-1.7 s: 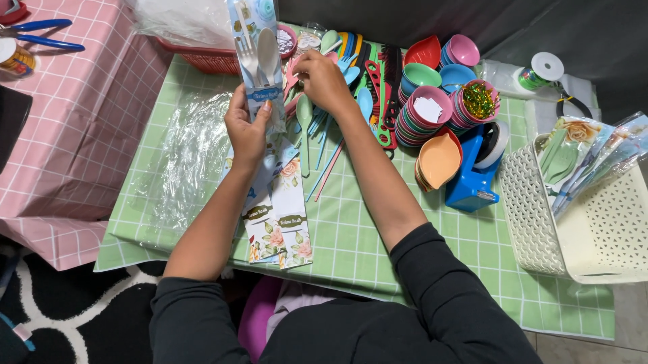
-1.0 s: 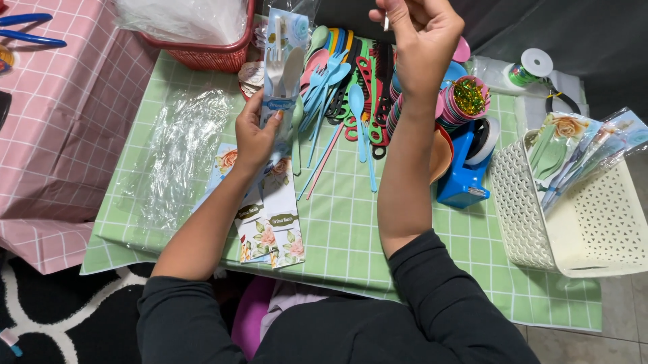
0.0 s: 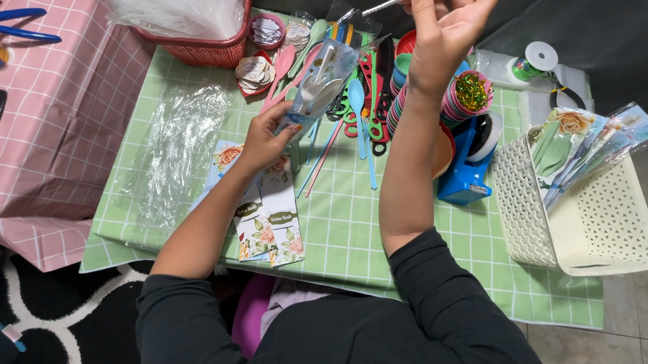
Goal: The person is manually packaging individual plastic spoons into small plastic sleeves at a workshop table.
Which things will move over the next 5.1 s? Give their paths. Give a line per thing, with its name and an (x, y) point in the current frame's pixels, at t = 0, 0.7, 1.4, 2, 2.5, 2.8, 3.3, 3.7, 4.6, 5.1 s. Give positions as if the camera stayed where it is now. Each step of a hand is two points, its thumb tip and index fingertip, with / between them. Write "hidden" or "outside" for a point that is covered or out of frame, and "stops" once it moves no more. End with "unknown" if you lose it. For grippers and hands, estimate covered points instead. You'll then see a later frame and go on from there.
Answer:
clear sleeve with blue floral card and white cutlery: (319, 89) (322, 92) (323, 89) (323, 85) (322, 86) (322, 86) (317, 83) (316, 90) (272, 75) (420, 160)
white chopstick: (383, 6) (370, 35) (356, 39) (341, 48) (334, 62) (325, 72) (317, 70) (317, 78) hidden hidden
left hand: (299, 126)/(302, 105) (300, 129)/(305, 107) (303, 130)/(307, 107) (304, 129)/(306, 104) (304, 129)/(303, 103) (303, 129)/(303, 104) (301, 126)/(299, 100) (303, 130)/(305, 107) (281, 105)/(275, 94) (408, 180)/(406, 168)
right hand: outside outside (357, 14)/(376, 8) (358, 4)/(364, 4) (349, 10)/(347, 28) (361, 11)/(334, 41) (340, 30)/(344, 28) (335, 34)/(344, 35) (459, 83)/(458, 91) (439, 155)/(435, 156)

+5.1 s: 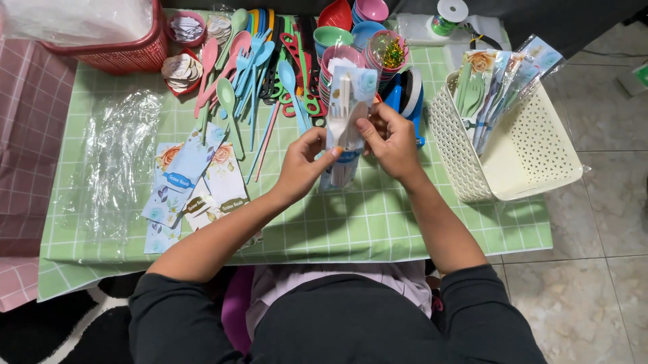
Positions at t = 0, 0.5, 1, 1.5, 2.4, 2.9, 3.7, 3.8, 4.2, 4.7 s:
clear sleeve with blue floral card and white cutlery: (346, 126) (337, 157) (336, 159) (333, 163) (334, 155) (333, 157) (334, 158) (333, 158) (335, 158) (337, 154)
left hand: (339, 149)/(336, 138) (317, 133)/(324, 123) (326, 140)/(314, 132) (329, 145)/(319, 146) (323, 138)/(322, 121) (325, 142)/(304, 108) (327, 143)/(318, 137) (328, 144)/(320, 139) (326, 142)/(320, 130) (314, 130)/(324, 123)
right hand: (361, 118)/(360, 120) (348, 145)/(352, 154) (347, 148)/(349, 155) (340, 152)/(346, 159) (345, 146)/(345, 146) stops

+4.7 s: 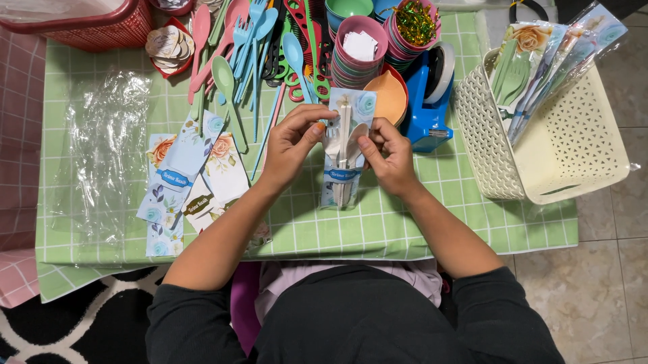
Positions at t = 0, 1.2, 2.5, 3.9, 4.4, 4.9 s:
clear sleeve with blue floral card and white cutlery: (346, 148) (341, 153) (342, 158) (345, 164) stops
left hand: (322, 122)/(332, 114) (331, 133)/(339, 120) (330, 130)/(341, 106) (327, 132)/(319, 92) (330, 135)/(336, 109) (325, 126)/(332, 108)
right hand: (360, 137)/(359, 140) (356, 141)/(356, 125) (356, 140)/(354, 124) (369, 144)/(385, 102) (371, 141)/(371, 113) (363, 145)/(359, 126)

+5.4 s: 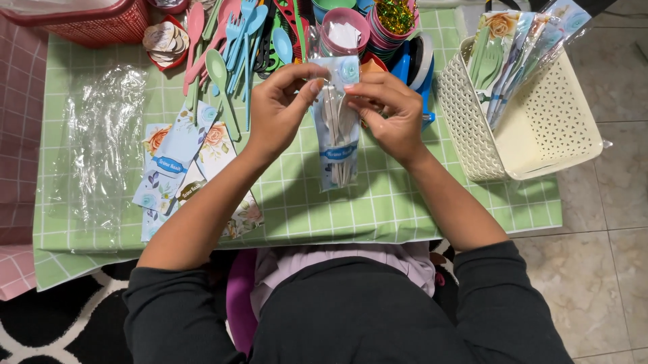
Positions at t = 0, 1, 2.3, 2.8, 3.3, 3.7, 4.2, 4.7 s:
left hand: (319, 83)/(323, 73) (328, 89)/(333, 78) (323, 90)/(329, 81) (328, 93)/(329, 87) (326, 95)/(322, 90) (322, 93)/(318, 87) (337, 91)/(322, 77) (340, 83)/(335, 61)
right hand: (348, 100)/(348, 91) (358, 85)/(358, 77) (358, 94)/(364, 69) (365, 90)/(364, 80) (371, 87)/(367, 82) (379, 89)/(385, 71) (385, 93)/(402, 74) (383, 98)/(379, 90)

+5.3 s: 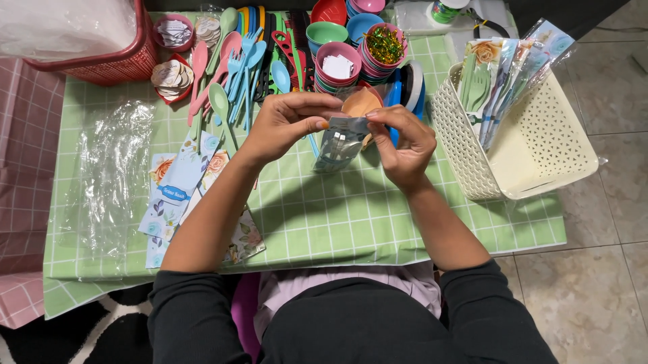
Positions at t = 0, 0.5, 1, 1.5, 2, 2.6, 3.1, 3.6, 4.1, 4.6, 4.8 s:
clear sleeve with blue floral card and white cutlery: (341, 142) (345, 140) (345, 142) (342, 146) (344, 150) (341, 148) (341, 147) (334, 153) (338, 171) (319, 182) (327, 182)
left hand: (334, 121)/(339, 99) (338, 117)/(332, 98) (336, 113)/(322, 101) (331, 119)/(324, 96) (334, 116)/(320, 83) (335, 113)/(325, 87) (351, 129)/(352, 105) (341, 113)/(347, 108) (287, 83)/(294, 83) (313, 152)/(311, 122) (320, 159)/(322, 142)
right hand: (369, 120)/(369, 119) (372, 118)/(371, 115) (369, 123)/(370, 120) (367, 136)/(369, 125) (375, 130)/(373, 129) (362, 141)/(368, 135) (366, 130)/(373, 131) (358, 123)/(359, 123) (347, 126)/(352, 131) (322, 139)/(329, 147) (331, 139)/(336, 146)

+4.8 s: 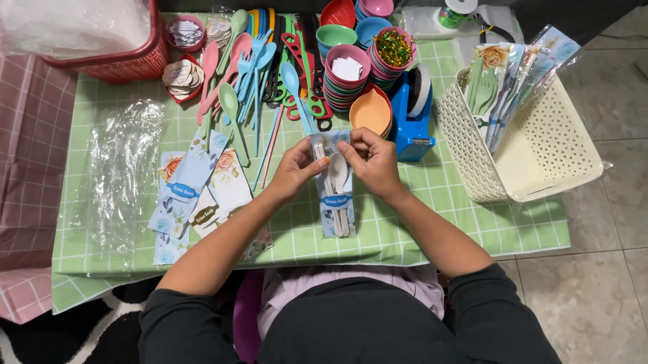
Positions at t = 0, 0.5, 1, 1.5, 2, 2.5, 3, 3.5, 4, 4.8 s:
right hand: (340, 141)/(345, 149) (427, 130)/(440, 108) (417, 133)/(440, 100) (424, 140)/(442, 110) (424, 147)/(440, 119) (419, 149)/(424, 141) (418, 147)/(421, 136) (416, 147)/(417, 141) (416, 148)/(419, 136) (417, 152)/(423, 125)

